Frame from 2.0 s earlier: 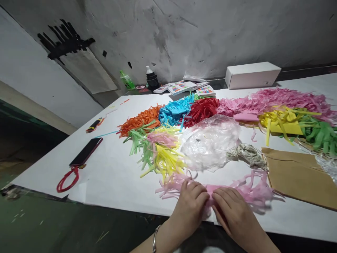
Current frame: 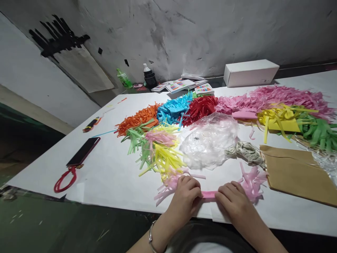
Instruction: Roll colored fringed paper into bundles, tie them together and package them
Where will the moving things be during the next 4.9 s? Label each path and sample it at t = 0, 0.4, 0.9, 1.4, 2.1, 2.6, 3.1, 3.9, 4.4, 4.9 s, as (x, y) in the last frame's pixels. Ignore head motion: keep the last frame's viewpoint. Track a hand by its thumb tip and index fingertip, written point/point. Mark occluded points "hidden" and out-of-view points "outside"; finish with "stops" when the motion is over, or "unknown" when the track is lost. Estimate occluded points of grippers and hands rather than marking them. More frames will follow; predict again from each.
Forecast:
pink fringed paper sheet: (209, 195) (210, 194) (207, 195) (205, 194) (213, 196) (213, 195) (211, 203) (193, 173) (196, 173) (200, 172)
left hand: (201, 193)/(202, 199) (197, 191)/(198, 196) (201, 195)/(203, 196) (202, 194)/(203, 196) (202, 193)/(204, 197) (208, 198)/(208, 204) (218, 204)/(215, 205) (195, 156)/(192, 164) (188, 140)/(192, 141) (190, 138)/(192, 136)
right hand: (221, 195)/(217, 202) (225, 189)/(225, 195) (213, 195)/(212, 202) (208, 193)/(207, 199) (227, 192)/(225, 197) (220, 197)/(215, 200) (224, 198)/(215, 197) (197, 163)/(192, 163) unknown

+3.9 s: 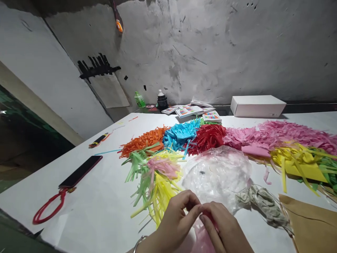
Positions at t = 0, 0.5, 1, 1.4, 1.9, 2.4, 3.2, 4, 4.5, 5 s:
pink fringed paper sheet: (201, 233) (204, 234) (207, 236) (209, 237) (208, 242) (209, 244) (209, 246) (207, 247) (206, 245) (195, 228)
left hand: (205, 207)/(200, 216) (195, 174)/(199, 175) (198, 173)/(200, 171) (211, 199)/(207, 201) (212, 206)/(208, 208) (215, 208)/(209, 213) (213, 205)/(207, 213) (213, 212)/(207, 215) (211, 213)/(204, 221) (198, 210)/(195, 218)

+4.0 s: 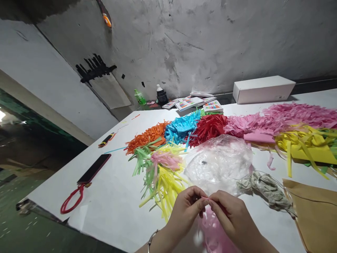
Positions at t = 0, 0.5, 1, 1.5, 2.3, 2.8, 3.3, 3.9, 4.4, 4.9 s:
pink fringed paper sheet: (211, 228) (210, 227) (200, 215) (180, 196) stops
red fringed paper sheet: hidden hidden hidden hidden (216, 126) (209, 132) (216, 207) (214, 244) (218, 241) (217, 246)
folded stack of red fringed paper: (211, 126) (211, 126) (211, 126) (211, 126) (213, 121) (208, 131) (213, 199) (211, 234) (213, 233) (214, 235)
left hand: (210, 199)/(206, 202) (209, 200)/(204, 207) (196, 198)/(195, 205) (170, 171)/(169, 163) (220, 118)/(220, 118) (208, 132)/(210, 129) (215, 228)/(217, 197) (217, 241)/(222, 243) (217, 239)/(224, 248) (219, 245)/(222, 238)
right hand: (211, 201)/(209, 211) (211, 209)/(206, 212) (204, 208)/(206, 215) (222, 200)/(216, 184) (223, 131)/(220, 135) (213, 138)/(209, 134) (221, 208)/(215, 214) outside outside outside

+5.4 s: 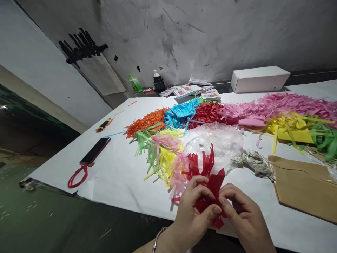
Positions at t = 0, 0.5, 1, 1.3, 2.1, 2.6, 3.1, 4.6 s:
red fringed paper sheet: (212, 190) (211, 190) (212, 191) (212, 191) (212, 190) (213, 189) (214, 193) (220, 202)
left hand: (221, 206)/(215, 205) (211, 198)/(212, 205) (210, 198)/(215, 205) (212, 202)/(218, 207) (214, 206)/(220, 211) (214, 200)/(215, 210) (212, 198)/(216, 205) (214, 192)/(215, 186)
right hand: (220, 198)/(220, 208) (219, 200)/(218, 210) (221, 201)/(219, 211) (220, 200)/(220, 212) (219, 198)/(221, 212) (217, 204)/(220, 214) (226, 198)/(223, 189) (233, 183)/(223, 180)

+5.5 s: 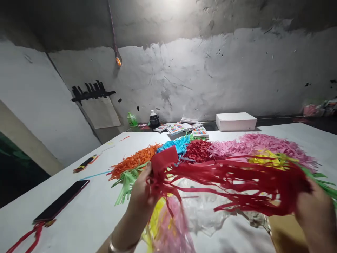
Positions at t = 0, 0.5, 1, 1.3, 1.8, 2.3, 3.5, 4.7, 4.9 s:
red fringed paper sheet: hidden hidden (226, 201) (226, 236) outside outside outside outside outside
folded stack of red fringed paper: (164, 163) (203, 141) (203, 148) stops
left hand: (157, 166)/(161, 166) (200, 129)/(199, 128) (218, 201)/(226, 187) outside/(222, 237) (203, 230)/(236, 247) outside outside outside outside

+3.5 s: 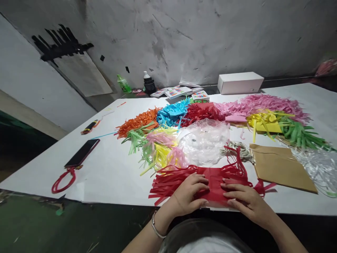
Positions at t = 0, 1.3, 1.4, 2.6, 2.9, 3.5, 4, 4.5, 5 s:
left hand: (211, 204)/(214, 192) (213, 210)/(214, 196) (213, 211)/(214, 197) (206, 199)/(212, 196) (205, 198)/(210, 200) (205, 199)/(210, 199) (204, 199)/(210, 198) (205, 201)/(210, 200) (206, 202)/(210, 200)
right hand: (229, 199)/(221, 196) (229, 199)/(227, 204) (229, 199)/(227, 203) (230, 195)/(230, 202) (231, 199)/(227, 197) (232, 202)/(226, 197) (231, 200)/(224, 200) (231, 200)/(228, 206) (231, 200)/(229, 206)

